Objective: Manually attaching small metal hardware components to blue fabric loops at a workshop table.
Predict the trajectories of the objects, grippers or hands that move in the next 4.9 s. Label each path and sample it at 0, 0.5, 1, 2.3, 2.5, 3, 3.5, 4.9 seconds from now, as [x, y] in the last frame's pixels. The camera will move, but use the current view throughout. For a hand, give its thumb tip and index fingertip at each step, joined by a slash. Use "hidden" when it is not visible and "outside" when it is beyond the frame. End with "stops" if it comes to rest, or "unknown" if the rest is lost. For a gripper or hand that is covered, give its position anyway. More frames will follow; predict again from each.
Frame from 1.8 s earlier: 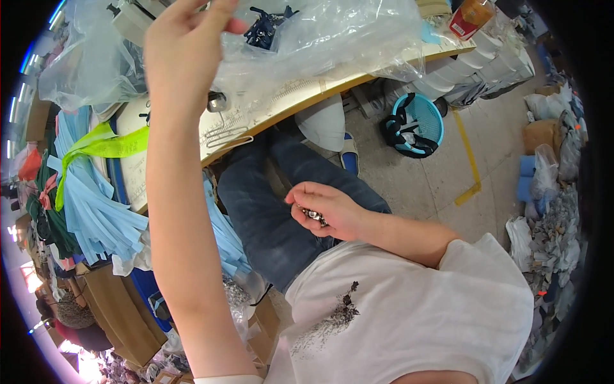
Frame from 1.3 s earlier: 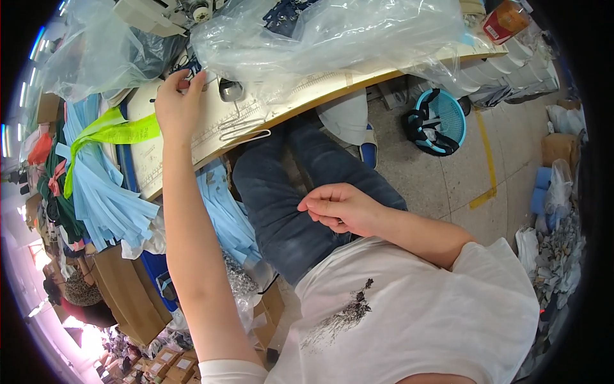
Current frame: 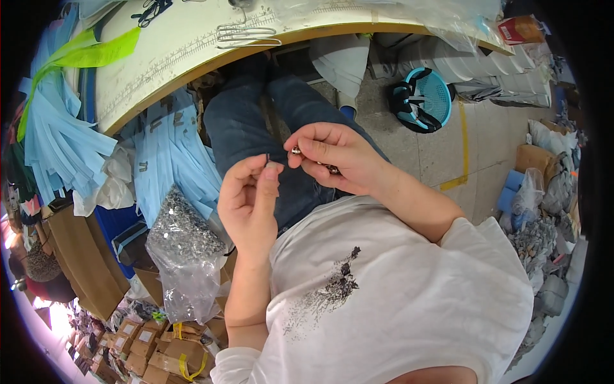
handful of small metal fittings: [331, 169] [324, 172] [324, 170] [322, 143] [324, 144] [324, 145] [324, 146] hidden
navy fabric loop: [268, 158] [275, 160] [282, 157] [281, 150] [283, 153] [283, 176] [288, 157] [301, 145]
small silver metal fitting: [296, 150] [288, 155] [287, 154] [284, 146] [287, 150] [292, 169] hidden [292, 165]
left hand: [271, 171]/[267, 162] [273, 173]/[265, 162] [279, 165]/[277, 158] [278, 154]/[275, 147] [284, 158]/[278, 145] [292, 174]/[283, 159] [291, 168]/[284, 155] [295, 173]/[287, 157]
right hand: [306, 139]/[294, 148] [297, 141]/[288, 153] [294, 144]/[287, 152] [295, 146]/[287, 145] [297, 143]/[287, 149] [300, 138]/[293, 147] [300, 149]/[293, 151] [314, 119]/[306, 131]

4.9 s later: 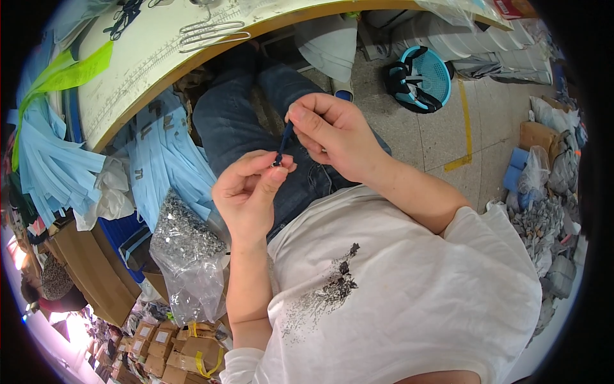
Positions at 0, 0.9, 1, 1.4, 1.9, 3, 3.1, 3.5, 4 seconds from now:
handful of small metal fittings: hidden hidden hidden [403, 104] [401, 87] [357, 114] [350, 125] [342, 133] [330, 143]
navy fabric loop: [285, 140] [368, 55] [365, 63] [354, 72] [364, 62] hidden hidden hidden hidden
small silver metal fitting: [277, 162] [345, 57] [342, 68] [335, 91] [339, 84] hidden hidden hidden hidden
navy fabric loop: hidden hidden hidden hidden hidden hidden hidden [125, 28] [205, 166]
left hand: [282, 170]/[272, 154] [322, 116]/[295, 52] [338, 114]/[306, 42] [339, 107]/[332, 74] [348, 107]/[338, 62] unknown
right hand: [296, 111]/[290, 124] [396, 39]/[370, 50] [396, 40]/[367, 50] [392, 39]/[363, 50] [393, 33]/[366, 42] [344, 78]/[330, 89] [333, 89]/[322, 103] [322, 107]/[315, 120] [309, 115]/[296, 131]

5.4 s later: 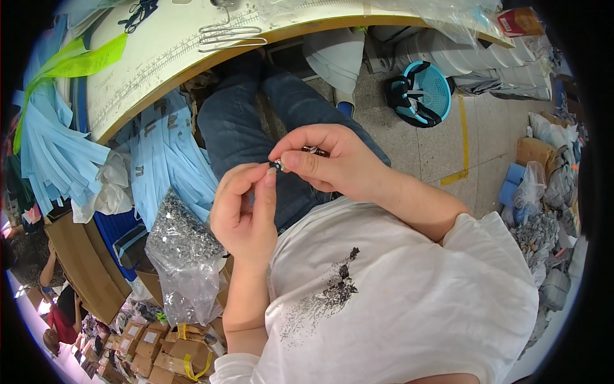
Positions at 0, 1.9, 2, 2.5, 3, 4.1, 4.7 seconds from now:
navy fabric loop: [272, 165] [276, 160] [276, 160] [276, 159] [276, 159] [279, 158] [280, 149]
small silver metal fitting: [280, 165] [279, 156] [279, 157] [283, 161] [282, 158] [285, 156] [285, 148]
left hand: [267, 177]/[258, 169] [272, 166]/[269, 166] [272, 166]/[269, 166] [280, 171]/[277, 171] [273, 169]/[268, 161] [273, 171]/[273, 163] [279, 160]/[276, 155]
right hand: [287, 158]/[274, 161] [288, 159]/[282, 150] [289, 160]/[284, 152] [295, 165]/[291, 156] [290, 155]/[283, 156] [292, 155]/[285, 152] [294, 149]/[283, 144]

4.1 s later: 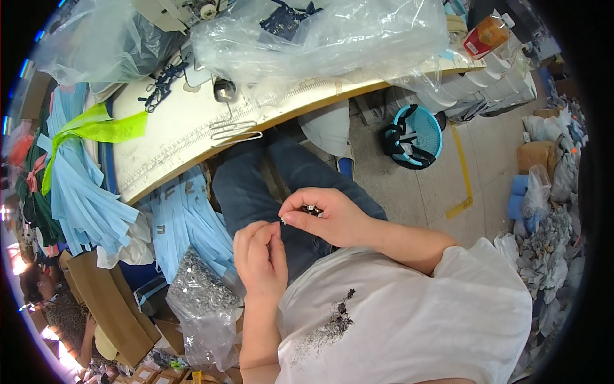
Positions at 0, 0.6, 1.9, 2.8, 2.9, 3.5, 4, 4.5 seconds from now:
handful of small metal fittings: [311, 210] [311, 207] [315, 207] [314, 203] [311, 206] [326, 204] [331, 207] [319, 201]
navy fabric loop: [280, 223] [281, 215] hidden [286, 218] [282, 220] [296, 211] [299, 211] [294, 213]
left hand: [276, 233]/[275, 227] [280, 224]/[277, 221] [289, 230]/[281, 220] [285, 229]/[278, 218] [284, 232]/[277, 222] [292, 225]/[286, 219] [295, 223]/[292, 219] [294, 225]/[285, 216]
right hand: [289, 220]/[285, 217] [291, 215]/[282, 211] [292, 217]/[285, 214] [291, 210]/[290, 210] [291, 214]/[288, 213] [302, 214]/[300, 207] stops

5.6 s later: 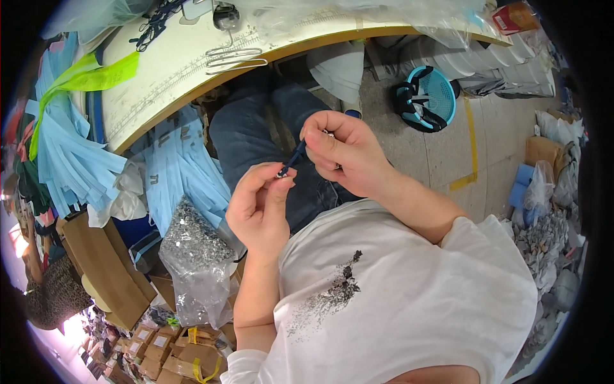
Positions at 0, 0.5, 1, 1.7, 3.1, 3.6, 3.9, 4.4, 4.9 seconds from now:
handful of small metal fittings: [329, 134] [340, 149] [382, 209] [441, 316] [350, 158] [332, 155] [321, 153] hidden hidden
navy fabric loop: [295, 156] [270, 116] hidden hidden hidden hidden hidden hidden hidden
small silver metal fitting: [281, 174] [262, 122] hidden hidden hidden hidden hidden hidden hidden
navy fabric loop: hidden hidden hidden [162, 25] [138, 78] [255, 176] [258, 179] [284, 189] hidden
small silver metal fitting: hidden hidden hidden hidden hidden [300, 160] [296, 166] [291, 182] [300, 199]
left hand: [286, 179]/[277, 167] [269, 124]/[253, 102] [140, 2]/[143, 0] [171, 20]/[166, 16] [150, 89]/[156, 80] [262, 185]/[257, 174] [260, 190]/[260, 182] [276, 193]/[275, 192] [286, 205]/[287, 206]
right hand: [312, 131]/[307, 139] [322, 121]/[316, 133] [351, 211]/[346, 212] [448, 361]/[415, 360] [325, 136]/[311, 150] [308, 150]/[296, 161] [305, 154]/[300, 165] [295, 170]/[296, 179] [300, 191]/[307, 199]

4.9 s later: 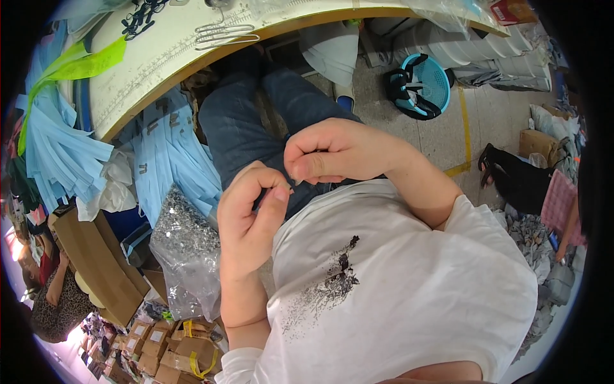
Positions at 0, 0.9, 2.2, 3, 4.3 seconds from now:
handful of small metal fittings: hidden [309, 145] [318, 136] [323, 135] [317, 138]
navy fabric loop: hidden hidden [279, 193] [282, 157] [280, 153]
left hand: [282, 188]/[282, 189] [276, 171]/[275, 173] [281, 161]/[273, 153] [291, 169]/[274, 155] [283, 166]/[269, 156]
right hand: [296, 173]/[303, 182] [286, 166]/[293, 170] [290, 153]/[283, 151] [296, 143]/[286, 144] [290, 156]/[288, 148]

